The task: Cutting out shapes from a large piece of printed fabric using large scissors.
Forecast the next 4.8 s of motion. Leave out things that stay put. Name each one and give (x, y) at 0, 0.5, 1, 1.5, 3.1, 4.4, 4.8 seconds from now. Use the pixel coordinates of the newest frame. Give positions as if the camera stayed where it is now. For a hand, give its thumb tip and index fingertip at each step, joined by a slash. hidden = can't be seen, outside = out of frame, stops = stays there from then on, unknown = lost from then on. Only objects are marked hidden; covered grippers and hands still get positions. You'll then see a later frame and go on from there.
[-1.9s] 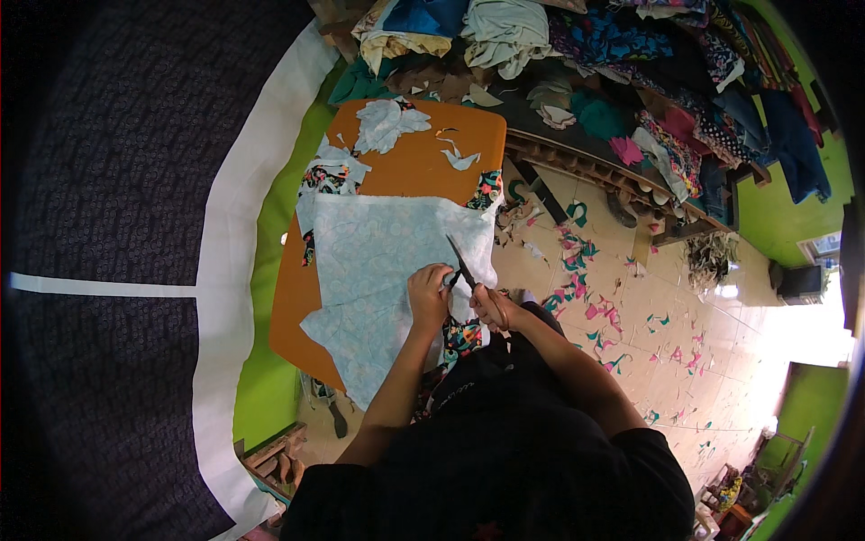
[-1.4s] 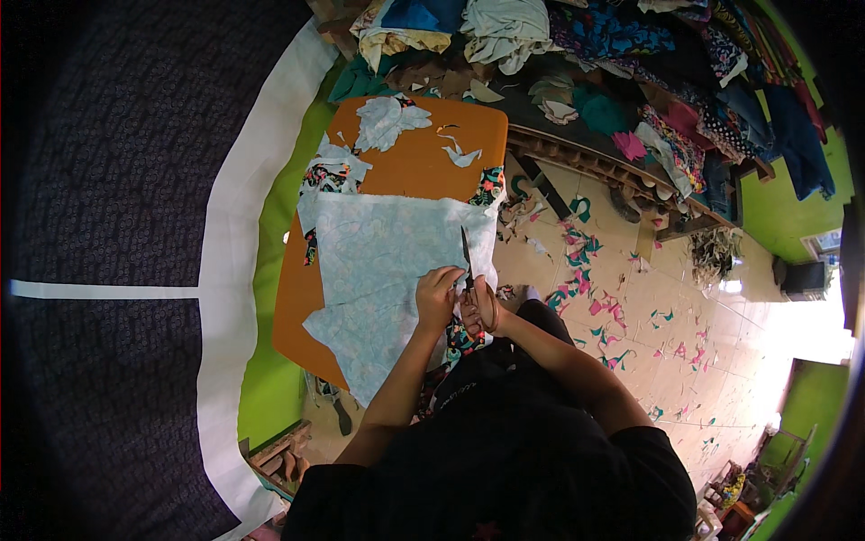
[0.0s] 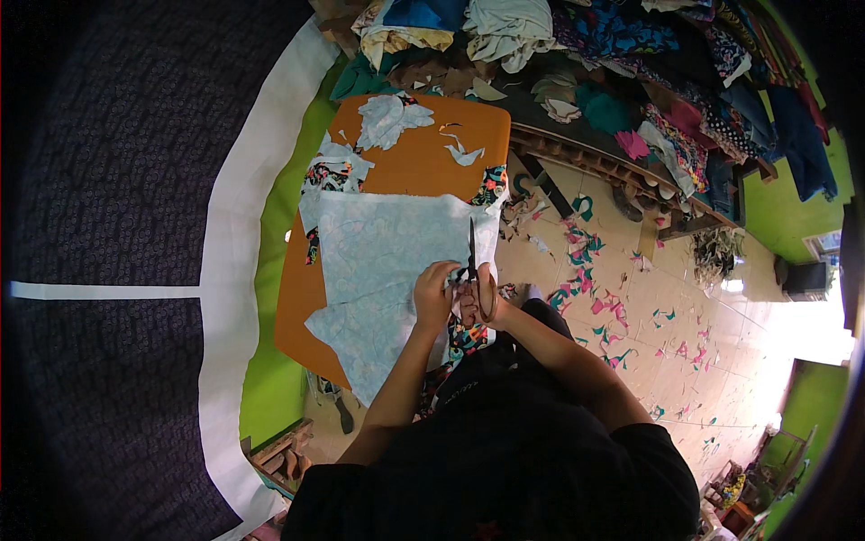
large metal scissors: (473, 268) (473, 287) (479, 291) (496, 292) (429, 289) (418, 287) (393, 266)
large printed fabric with pale blue reverse: (396, 272) (392, 273) (391, 273) (390, 273) (393, 301) (396, 305) (393, 312)
left hand: (453, 282)/(457, 267) (436, 255)/(433, 247) (432, 272)/(428, 264) (458, 259)/(446, 255) (466, 283)/(467, 292) (457, 293)/(457, 296) (458, 297)/(454, 302)
right hand: (488, 259)/(461, 295) (489, 273)/(465, 315) (493, 271)/(474, 320) (510, 273)/(489, 321) (441, 296)/(448, 283) (436, 280)/(428, 275) (407, 231)/(373, 254)

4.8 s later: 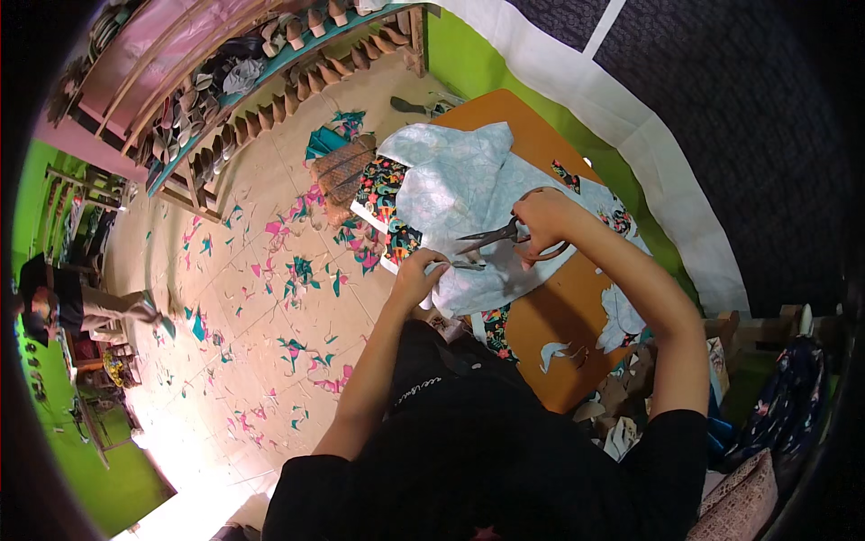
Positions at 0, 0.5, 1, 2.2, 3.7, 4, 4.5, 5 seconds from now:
large metal scissors: (508, 233) (466, 238) (460, 247) (518, 277) (459, 334) (454, 300) stops
large printed fabric with pale blue reverse: (470, 206) (461, 206) (461, 196) (482, 205) (486, 210) stops
left hand: (445, 267)/(443, 261) (447, 273)/(448, 266) (448, 259)/(448, 253) (451, 256)/(447, 255) (461, 291)/(469, 290) (486, 274)/(494, 277) (486, 275)/(492, 275) (480, 275)/(484, 274)
right hand: (529, 264)/(529, 223) (495, 224)/(479, 210) (461, 223)/(459, 217) (507, 293)/(527, 286) (455, 339)/(427, 331) (456, 304)/(421, 293) (449, 298)/(405, 287) (458, 298)/(414, 283)

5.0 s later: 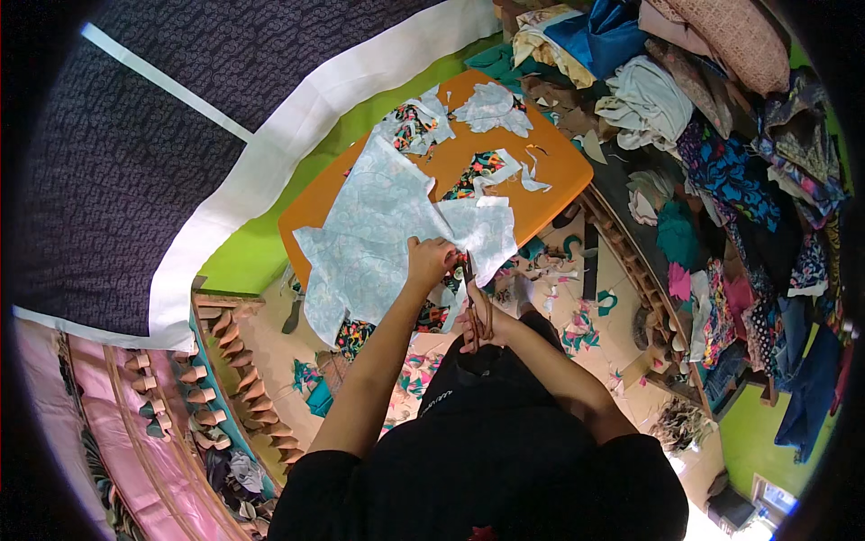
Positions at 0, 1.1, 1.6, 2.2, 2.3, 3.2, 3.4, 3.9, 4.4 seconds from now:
large metal scissors: (469, 281) (474, 254) (478, 258) (479, 264) (478, 262) (477, 266) (475, 266) (473, 263) (472, 258)
left hand: (453, 257)/(452, 253) (465, 257)/(466, 248) (466, 255)/(471, 244) (465, 259)/(473, 252) (465, 259)/(473, 252) (463, 266)/(470, 257) stops
right hand: (473, 279)/(457, 321) (475, 260)/(461, 288) (474, 262)/(463, 291) (475, 269)/(464, 296) (477, 266)/(465, 294) (480, 270)/(468, 299) (480, 270)/(469, 296) (476, 266)/(465, 293) (476, 258)/(462, 294)

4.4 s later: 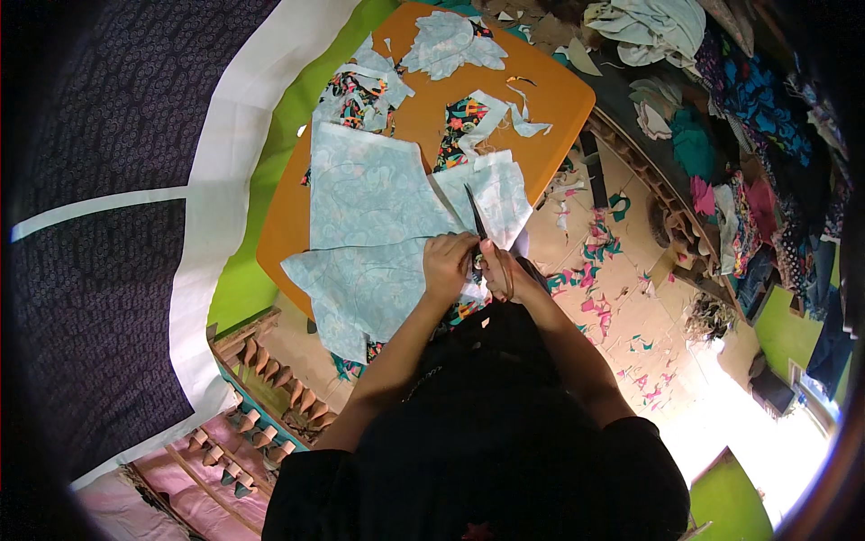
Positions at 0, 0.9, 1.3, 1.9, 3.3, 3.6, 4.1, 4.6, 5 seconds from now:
large metal scissors: (482, 234) (454, 200) (434, 180) (424, 177) (444, 159) (443, 156) (442, 163) stops
large printed fabric with pale blue reverse: (384, 241) (372, 238) (367, 258) (365, 258) (364, 246) (360, 248) stops
left hand: (471, 249)/(476, 239) (453, 230)/(455, 221) (443, 214)/(440, 208) (441, 214)/(438, 204) (431, 164)/(402, 150) (419, 159)/(407, 149) (417, 170)/(409, 162) (418, 172)/(414, 167) (423, 170)/(417, 167)
right hand: (489, 237)/(483, 274) (452, 198)/(471, 228) (425, 163)/(457, 195) (413, 154)/(449, 186) (459, 143)/(461, 194) (463, 140)/(458, 191) (452, 151)/(457, 193) (458, 149)/(463, 195) (459, 151)/(461, 199)

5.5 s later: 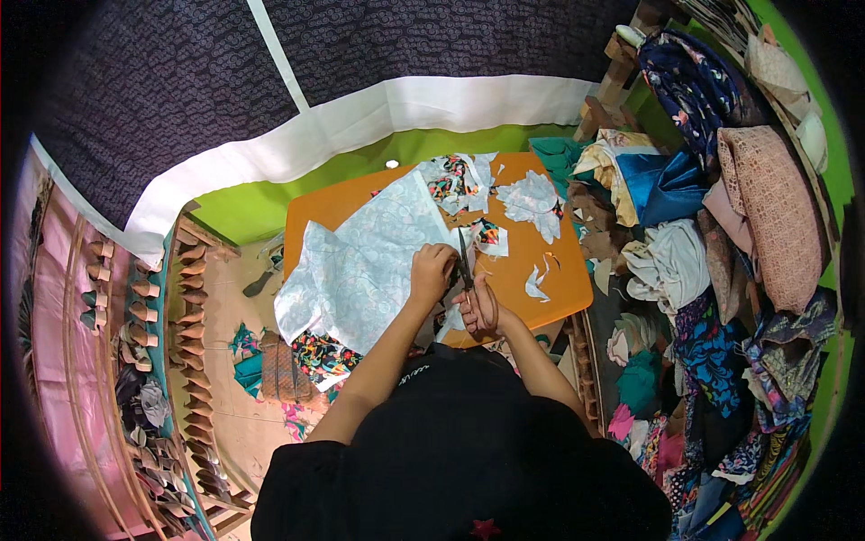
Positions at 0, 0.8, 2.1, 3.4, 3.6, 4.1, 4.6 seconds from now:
large metal scissors: (466, 273) (467, 274) (470, 268) (509, 266) (520, 295) (525, 322) (482, 288)
left hand: (453, 261)/(454, 256) (452, 271)/(456, 265) (450, 277)/(455, 273) (376, 233)/(363, 230) (455, 273)/(446, 259) (409, 234)/(420, 239) (354, 229)/(365, 212)
right hand: (483, 270)/(455, 303) (480, 275)/(463, 304) (478, 261)/(473, 296) (504, 278)/(515, 288) (504, 306)/(515, 317) (519, 338)/(528, 340) (478, 314)/(483, 301)

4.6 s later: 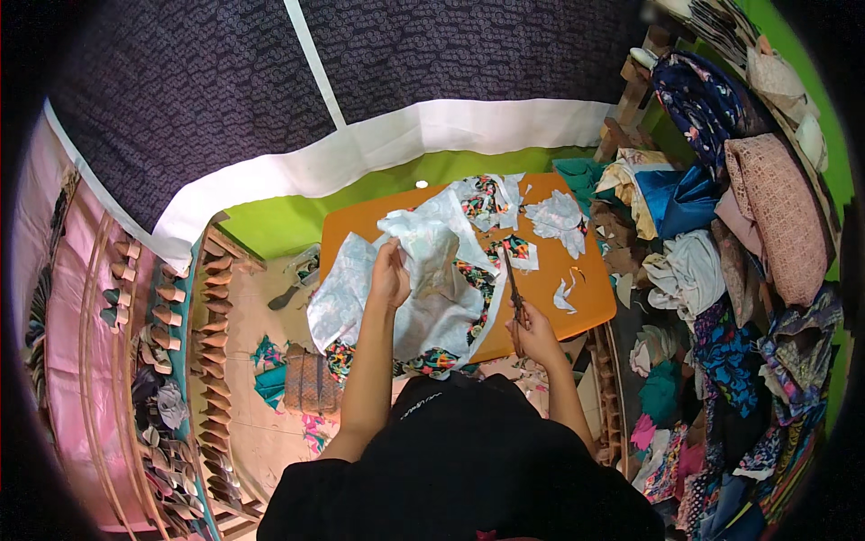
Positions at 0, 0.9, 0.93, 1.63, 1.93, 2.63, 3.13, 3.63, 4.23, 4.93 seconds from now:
large metal scissors: (516, 299) (530, 281) (535, 275) (574, 230) (572, 230) (569, 235) (564, 243) (555, 238) (590, 231) (509, 274)
large printed fabric with pale blue reverse: (408, 287) (412, 280) (416, 279) (470, 258) (473, 251) (441, 258) (389, 283) (434, 277) (449, 277) (449, 274)
left hand: (400, 240)/(409, 224) (421, 232)/(430, 210) (428, 232)/(439, 211) (505, 225)/(503, 194) (501, 192)/(502, 185) (494, 216)/(474, 204) (422, 290)/(418, 284) (520, 244)/(522, 234) (447, 303)/(432, 281) (435, 231)/(427, 223)
right hand: (513, 323)/(516, 311) (524, 306)/(515, 304) (529, 296)/(520, 293) (558, 253)/(572, 240) (564, 253)/(571, 240) (575, 246)/(564, 254) (577, 251)/(559, 265) (556, 242)/(545, 257) (564, 246)/(571, 244) (519, 288)/(523, 275)

